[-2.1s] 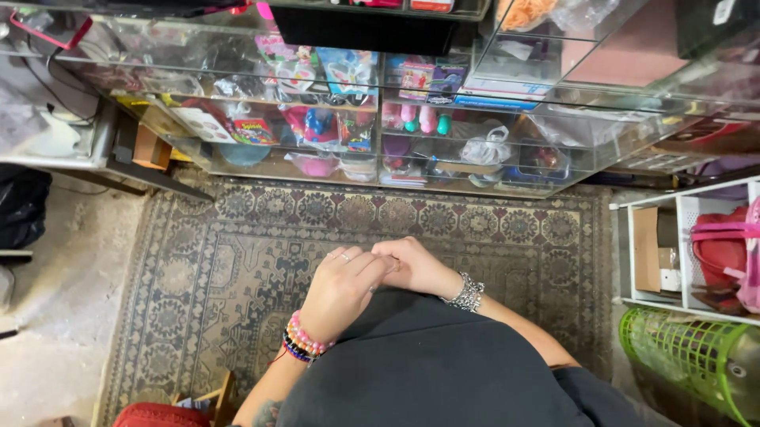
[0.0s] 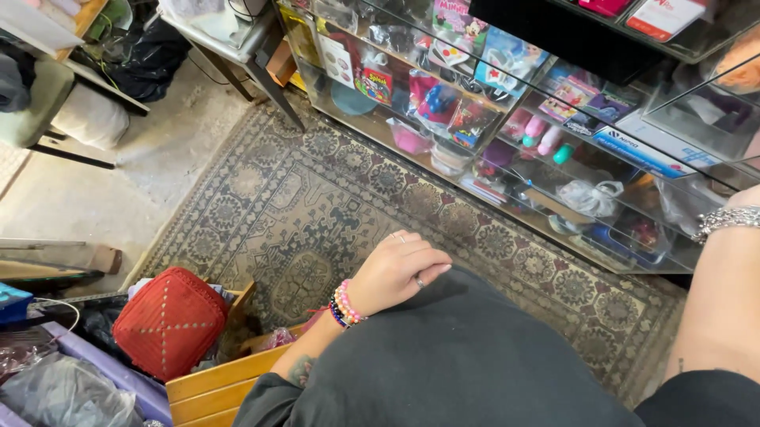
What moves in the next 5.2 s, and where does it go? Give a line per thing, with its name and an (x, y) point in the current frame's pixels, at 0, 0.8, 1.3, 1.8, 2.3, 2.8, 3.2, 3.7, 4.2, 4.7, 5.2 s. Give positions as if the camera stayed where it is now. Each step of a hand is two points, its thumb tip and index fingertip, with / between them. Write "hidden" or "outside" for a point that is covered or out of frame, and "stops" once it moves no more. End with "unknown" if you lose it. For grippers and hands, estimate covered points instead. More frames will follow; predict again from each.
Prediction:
small bundle of yellowish rubber bands: hidden hidden (585, 200) hidden hidden hidden hidden hidden hidden outside outside
left hand: (448, 264)/(446, 263) (441, 263)/(440, 263) (445, 251)/(444, 250) (436, 258)/(438, 247) (307, 232)/(308, 233) (205, 177)/(210, 179) (114, 39)/(117, 38) outside outside outside outside

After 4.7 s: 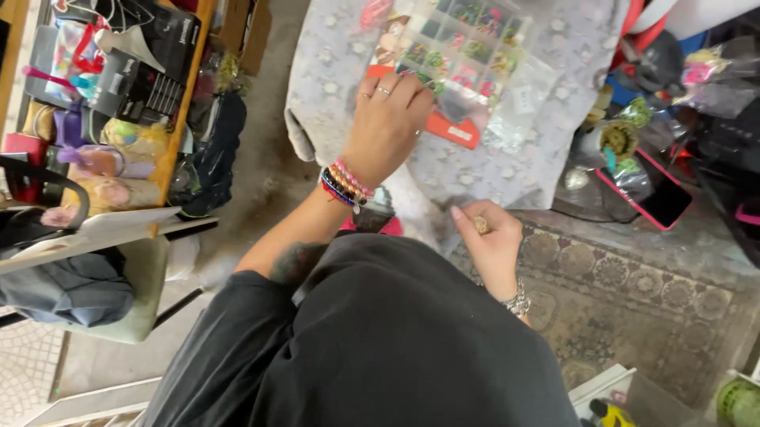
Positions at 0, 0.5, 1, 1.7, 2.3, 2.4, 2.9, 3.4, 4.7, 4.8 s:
small bundle of yellowish rubber bands: (480, 224) (497, 223) (483, 229) (479, 236) (473, 235) (474, 236) (481, 236) (486, 243) (489, 234) (487, 233)
left hand: (423, 106)/(422, 107) (406, 89)/(422, 100) (423, 90)/(425, 101) (422, 84)/(425, 85) (430, 90)/(419, 95) (430, 87)/(422, 92) (430, 86)/(431, 88) (509, 201)/(507, 202) (436, 104)/(428, 108) (414, 80)/(408, 84)
right hand: (456, 210)/(463, 222) (477, 208)/(483, 224) (460, 208)/(466, 221) (462, 216)/(462, 231) (460, 214)/(458, 225) (462, 215)/(459, 227) (463, 216)/(464, 228) (474, 222)/(475, 233) (469, 218)/(470, 230) (468, 215)/(468, 229)

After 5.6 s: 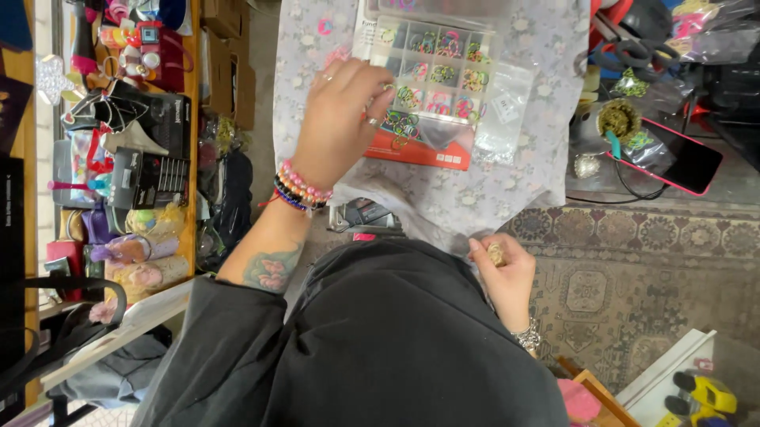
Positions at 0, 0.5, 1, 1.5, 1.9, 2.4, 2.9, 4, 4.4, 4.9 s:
small bundle of yellowish rubber bands: (495, 253) (516, 274) (528, 285) (521, 271) (499, 243) (491, 251) (486, 248) hidden hidden (402, 231)
left hand: (390, 92)/(389, 87) (421, 63)/(430, 71) unknown
right hand: (475, 240)/(478, 253) (498, 256)/(497, 267) (507, 260)/(511, 274) (501, 253)/(502, 267) (479, 229)/(484, 243) (474, 237)/(497, 258) (467, 235)/(487, 252) (440, 230)/(448, 240) (405, 231)/(417, 232) (391, 218)/(386, 224)

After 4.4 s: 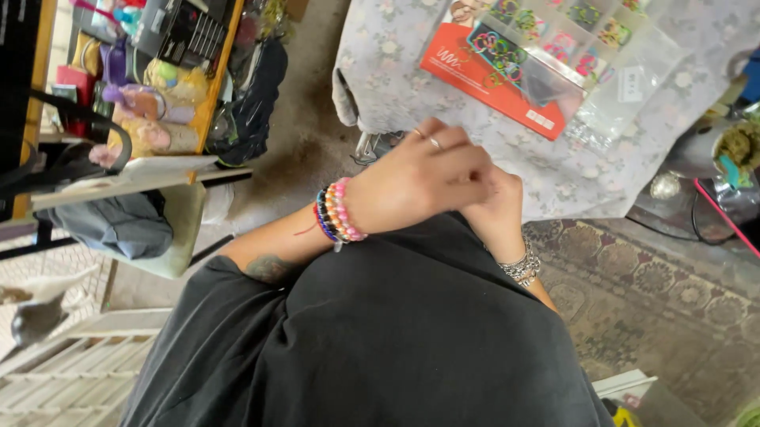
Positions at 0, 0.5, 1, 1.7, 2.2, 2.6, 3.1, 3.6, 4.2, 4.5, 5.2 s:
small bundle of yellowish rubber bands: hidden (454, 180) (440, 182) (419, 185) hidden hidden hidden hidden (485, 214) (494, 208) hidden
left hand: (490, 184)/(484, 189) (446, 161)/(444, 156) (439, 170)/(440, 162) (406, 172)/(412, 173) (371, 165)/(376, 166) (409, 164)/(417, 166) (448, 162)/(451, 165) (493, 186)/(485, 186) (515, 193)/(512, 197) (521, 191)/(525, 193) (532, 202)/(529, 203)
right hand: (452, 183)/(466, 188) (447, 163)/(441, 167) (438, 170)/(443, 185) (427, 161)/(408, 153) (404, 165)/(415, 162) (421, 163)/(431, 160) (445, 170)/(452, 170) (473, 189)/(479, 189) (496, 200)/(501, 200) (499, 194)/(523, 182) (500, 197)/(526, 188)

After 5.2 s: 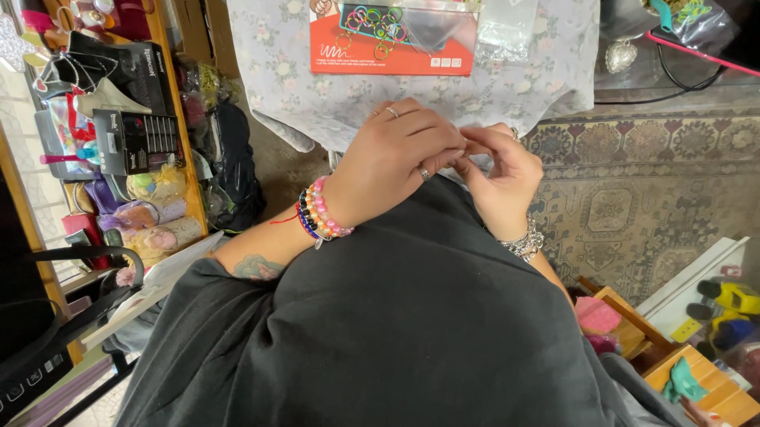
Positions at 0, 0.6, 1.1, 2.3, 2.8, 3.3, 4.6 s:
small bundle of yellowish rubber bands: hidden hidden hidden (492, 155) (475, 163) (477, 148) (483, 139)
left hand: (461, 145)/(460, 147) (475, 153)/(475, 159) (493, 157)/(491, 153) (510, 144)/(523, 131) (454, 125)/(459, 92) outside outside
right hand: (449, 150)/(467, 130) (456, 153)/(474, 135) (476, 154)/(499, 135) (467, 157)/(483, 139) (449, 155)/(440, 161) (453, 133)/(439, 140) (462, 127)/(450, 137)

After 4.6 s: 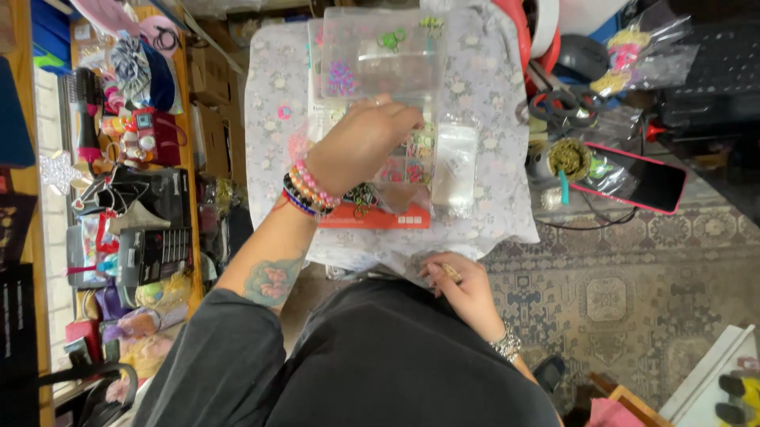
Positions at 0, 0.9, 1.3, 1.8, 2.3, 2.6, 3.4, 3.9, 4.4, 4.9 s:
small bundle of yellowish rubber bands: (451, 273) (443, 271) (447, 271) (447, 269) (452, 252) (464, 257) (459, 262) (446, 259) (439, 250) (439, 255)
left hand: (393, 138)/(408, 137) (406, 117)/(419, 130) (385, 133)/(396, 134) (372, 176)/(370, 172) (394, 218)/(405, 221) (431, 252)/(445, 267) (431, 256)/(437, 267) (421, 252)/(428, 257) (408, 257)/(420, 259) (409, 247)/(419, 258)
right hand: (432, 264)/(424, 269) (424, 266)/(418, 264) (427, 265)/(421, 266) (421, 260)/(418, 267) (426, 241)/(429, 248) (444, 246)/(446, 250) (444, 255)/(442, 245) (443, 249)/(454, 265) (450, 251)/(452, 264) (428, 253)/(443, 268)

